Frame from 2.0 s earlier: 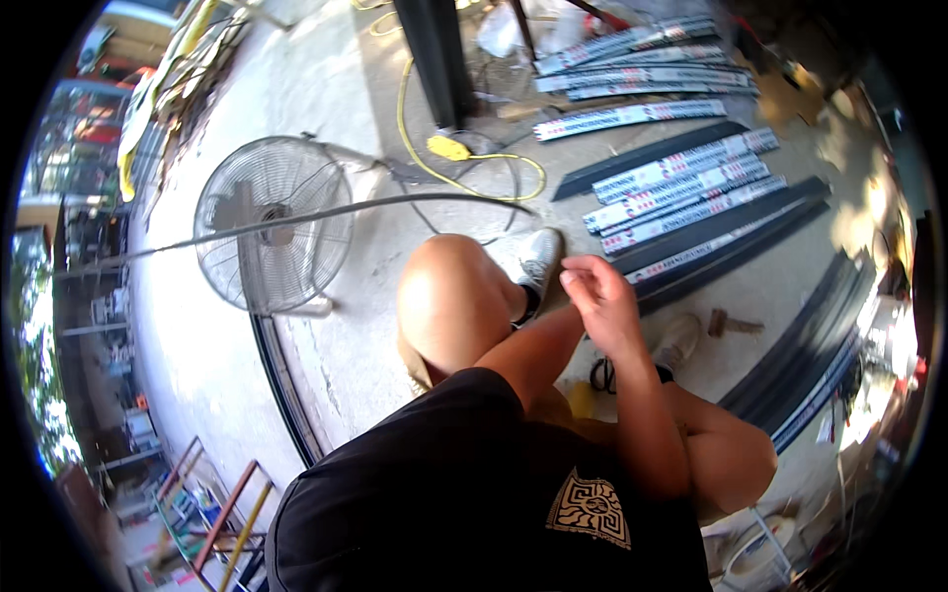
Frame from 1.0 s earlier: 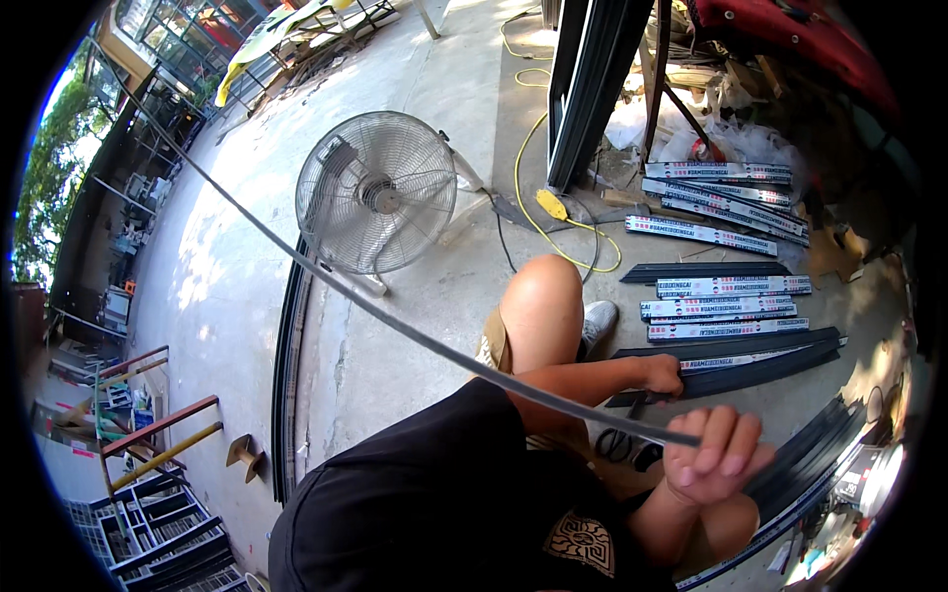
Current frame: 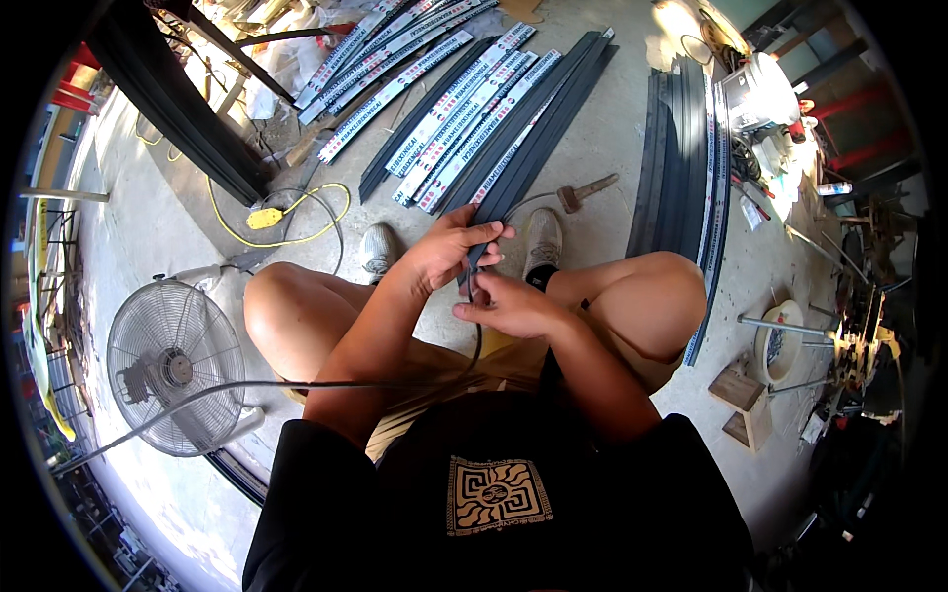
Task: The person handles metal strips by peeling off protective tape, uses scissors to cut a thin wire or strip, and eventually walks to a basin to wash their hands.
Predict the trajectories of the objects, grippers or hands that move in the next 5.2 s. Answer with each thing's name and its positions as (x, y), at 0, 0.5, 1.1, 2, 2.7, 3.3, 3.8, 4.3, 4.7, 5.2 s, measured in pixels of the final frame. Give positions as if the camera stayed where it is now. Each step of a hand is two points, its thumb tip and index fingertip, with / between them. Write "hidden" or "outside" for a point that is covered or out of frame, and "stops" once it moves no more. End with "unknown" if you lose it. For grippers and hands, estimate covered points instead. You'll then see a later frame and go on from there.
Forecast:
dark gray metal profile: (539, 136) (546, 142) (544, 143) (549, 176) stops
long thin gray seal strip: (326, 385) (333, 366) (309, 368) (371, 204) (593, 439) (326, 368) (301, 355) (302, 304) (320, 270) (315, 274)
left hand: (498, 223)/(498, 210) (513, 231)/(514, 222) (510, 211)/(527, 208) (517, 206)/(543, 226) (519, 208)/(544, 226) (517, 210)/(544, 228) (520, 208)/(542, 229) (520, 212)/(545, 230) (521, 214)/(544, 234) (525, 219)/(542, 230)
right hand: (460, 311)/(473, 311) (541, 198)/(530, 203) (494, 298)/(480, 304) (505, 298)/(495, 300) (504, 299)/(492, 303) (505, 298)/(493, 302) (503, 302)/(494, 303) (505, 299)/(496, 302) (513, 295)/(499, 299) (517, 292)/(501, 297)

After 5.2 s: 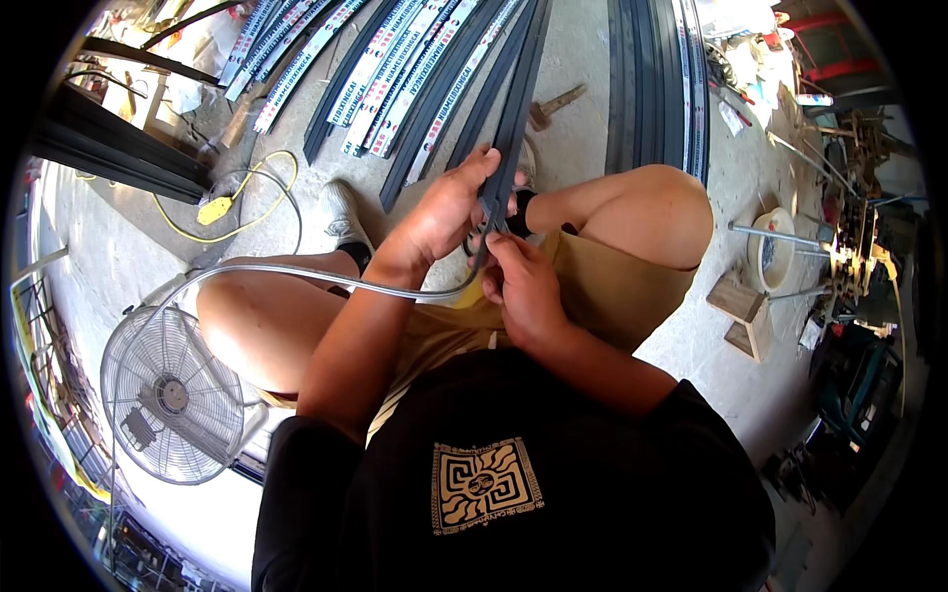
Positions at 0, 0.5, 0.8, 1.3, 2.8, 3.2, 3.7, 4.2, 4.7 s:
dark gray metal profile: (517, 101) (518, 95) (517, 95) (509, 98) (482, 133) (462, 148) (464, 146) (460, 155) (458, 158)
long thin gray seal strip: (267, 266) (259, 268) (257, 253) (244, 242) (255, 407) (240, 436) (276, 498) (266, 488) (276, 490)
left hand: (491, 149)/(512, 157) (498, 200)/(514, 159) (501, 191)/(502, 155) (490, 167)/(494, 182) (427, 229)/(455, 256) (395, 244)/(424, 267) (393, 275)/(418, 296) (391, 273)/(419, 266) (396, 285)/(419, 289)
right hand: (495, 233)/(477, 242) (496, 232)/(480, 242) (498, 234)/(481, 242) (516, 225)/(498, 228) (496, 98)/(491, 113) (417, 212)/(423, 220) (460, 109)/(467, 132) (423, 197)/(439, 199) (453, 143)/(456, 165)

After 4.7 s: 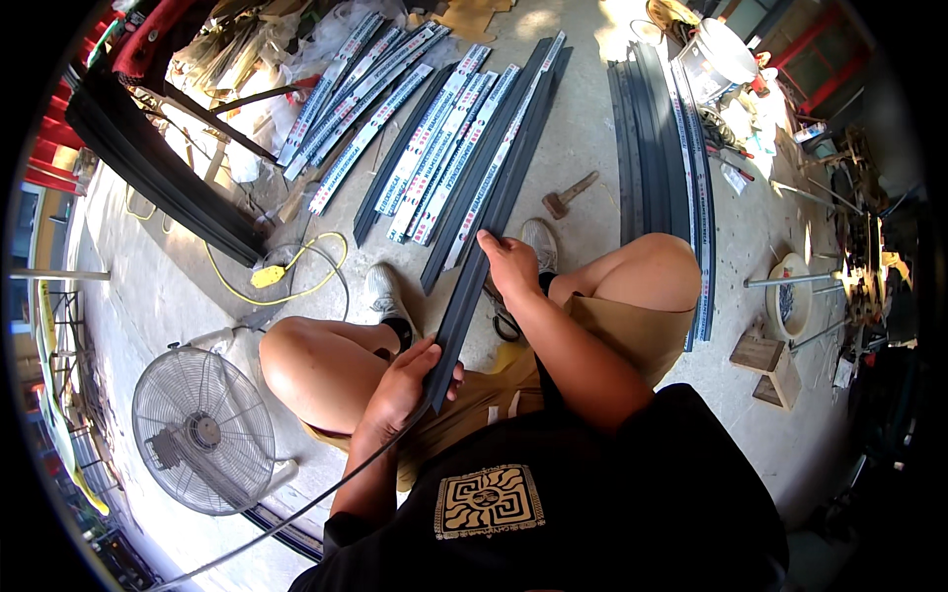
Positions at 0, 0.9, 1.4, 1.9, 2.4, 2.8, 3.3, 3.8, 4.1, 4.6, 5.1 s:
dark gray metal profile: (487, 241) (479, 267) (482, 262) (484, 259) (484, 254) (473, 259) (438, 168) (440, 118) (449, 126) (438, 134) (451, 147)
long thin gray seal strip: (304, 509) (270, 528) (303, 535) (316, 545) (321, 536) (262, 535) (261, 504) (239, 412) (250, 418) (244, 356) (274, 395)
black-handled scissors: (504, 318) (504, 318) (504, 318) (504, 318) (504, 318) (504, 318) (496, 305) (495, 309) (496, 314) (461, 263) (494, 344)
left hand: (436, 343)/(455, 348) (424, 385)/(448, 383) (429, 378)/(448, 383) (427, 399)/(448, 393) (425, 407)/(441, 399) (411, 390)/(428, 369) (396, 294)/(416, 274) (397, 203)/(415, 201) (421, 198)/(432, 199) (424, 178)/(432, 177) (443, 210)/(449, 201)
right hand: (483, 229)/(486, 249) (485, 216)/(494, 231) (476, 247)/(480, 268) (504, 186)/(504, 205) (509, 169)/(510, 192) (534, 187)/(513, 206) (495, 310)/(498, 311) (497, 329)/(503, 330) (497, 335)/(503, 334) (463, 280)/(473, 287) (509, 359)/(500, 373)

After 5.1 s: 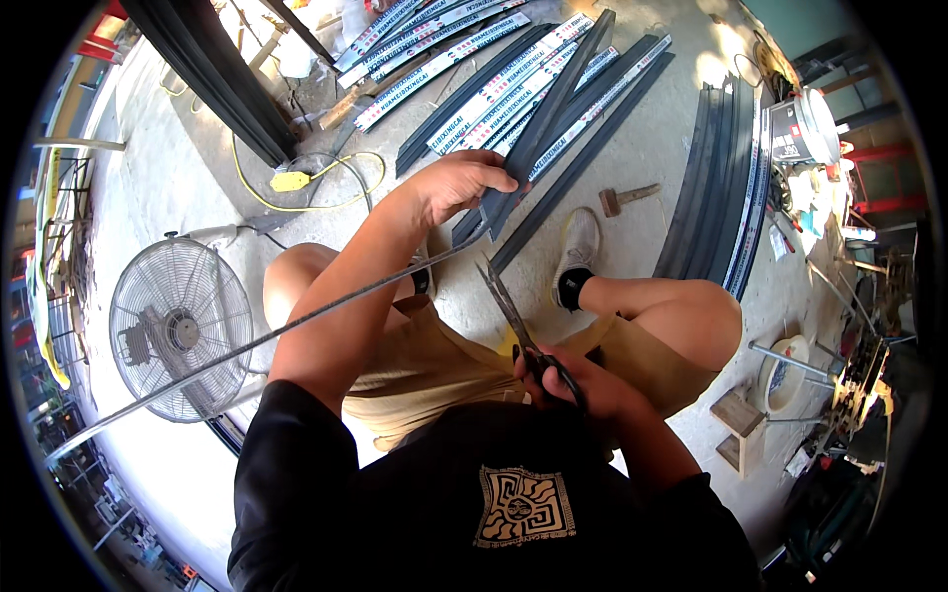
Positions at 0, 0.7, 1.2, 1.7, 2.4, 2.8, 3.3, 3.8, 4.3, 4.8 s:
long thin gray seal strip: (274, 334) (279, 343) (267, 275) (279, 357) (287, 391) (288, 387) (185, 160) (194, 187) (202, 206) (208, 221)
black-handled scissors: (524, 337) (520, 306) (518, 302) (518, 307) (520, 310) (521, 308) (523, 320) (556, 306) (552, 279) (532, 266)
left hand: (519, 181)/(523, 170) (524, 200)/(527, 182) (520, 196)/(524, 180) (517, 203)/(520, 188) (522, 205)/(524, 189) (522, 207)/(524, 190) (519, 207)/(522, 190) (505, 217)/(498, 203) (484, 237)/(476, 225) (473, 237)/(465, 215)
right hand: (543, 365)/(523, 370) (551, 305)/(501, 345) (550, 302)/(502, 343) (536, 314)/(516, 350) (539, 315)/(518, 352) (546, 312)/(517, 350) (546, 327)/(525, 359) (570, 311)/(542, 341) (540, 279)/(539, 303) (519, 275)/(524, 285)

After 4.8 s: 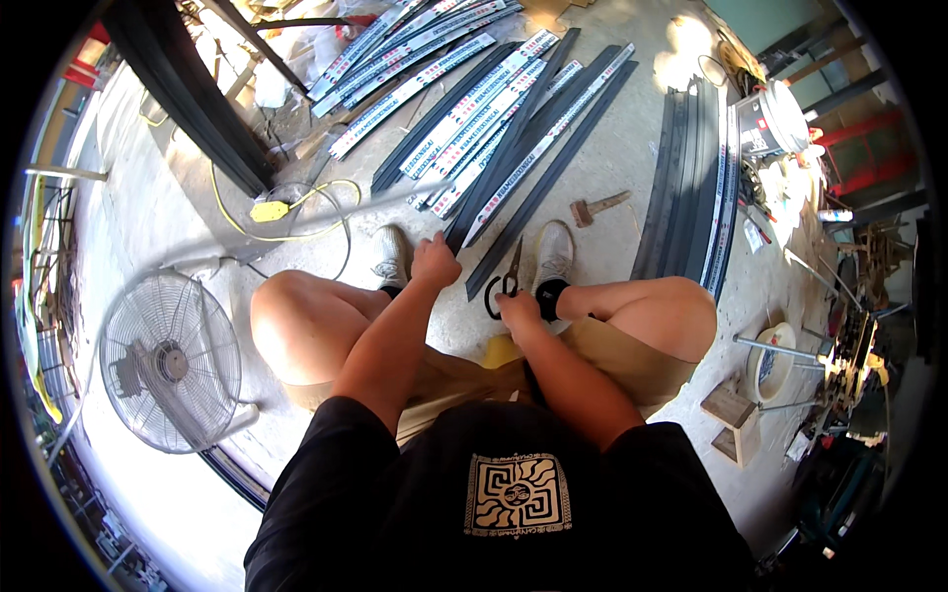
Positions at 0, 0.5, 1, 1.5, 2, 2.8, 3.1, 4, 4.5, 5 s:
long thin gray seal strip: (193, 252) (194, 272) (216, 370) (229, 409) stops
black-handled scissors: (508, 281) (494, 243) (492, 246) (492, 246) (492, 246) hidden hidden hidden hidden hidden
left hand: (448, 256)/(439, 235) (476, 290)/(471, 266) (284, 309)/(270, 272) (339, 300)/(337, 268) (310, 276)/(306, 259) (342, 537)/(348, 529) (505, 531)/(513, 524) (464, 469)/(491, 451) (449, 520)/(481, 492) (436, 564)/(440, 549)
right hand: (496, 290)/(502, 300) (472, 289)/(482, 287) (505, 193)/(512, 170) (486, 277)/(470, 238) (524, 209)/(533, 200) (120, 308)/(123, 288) (95, 346)/(94, 332) (140, 342)/(136, 335) (113, 285)/(112, 273) (182, 411)/(181, 394)

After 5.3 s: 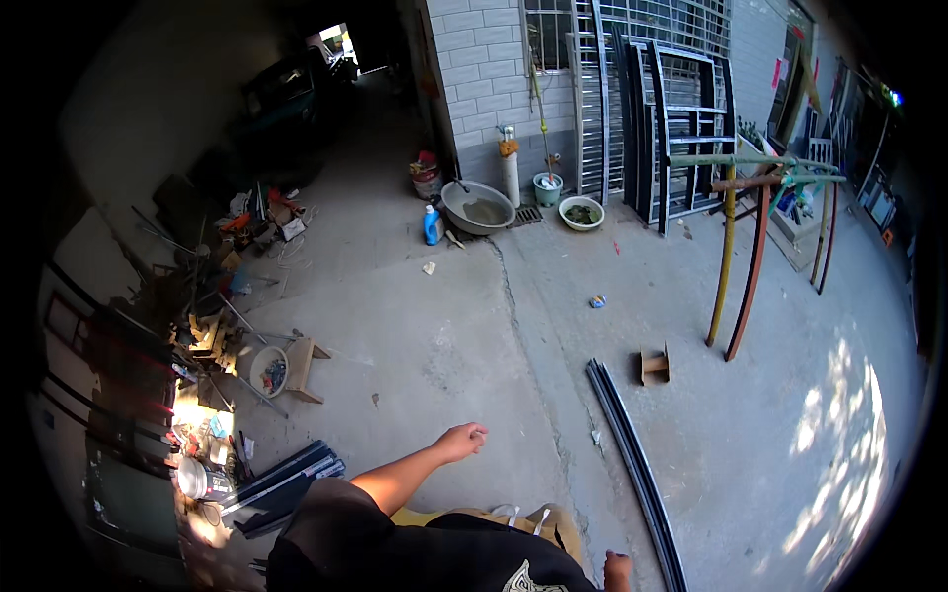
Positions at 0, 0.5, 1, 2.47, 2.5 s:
left hand: (480, 436)/(481, 432) (428, 472)/(423, 473) (423, 313)/(424, 317) (505, 172)/(508, 176) (505, 170)/(508, 173)
right hand: (610, 548)/(609, 555) (600, 372)/(608, 378) (605, 305)/(613, 311) (502, 143)/(510, 141) (502, 144)/(509, 142)

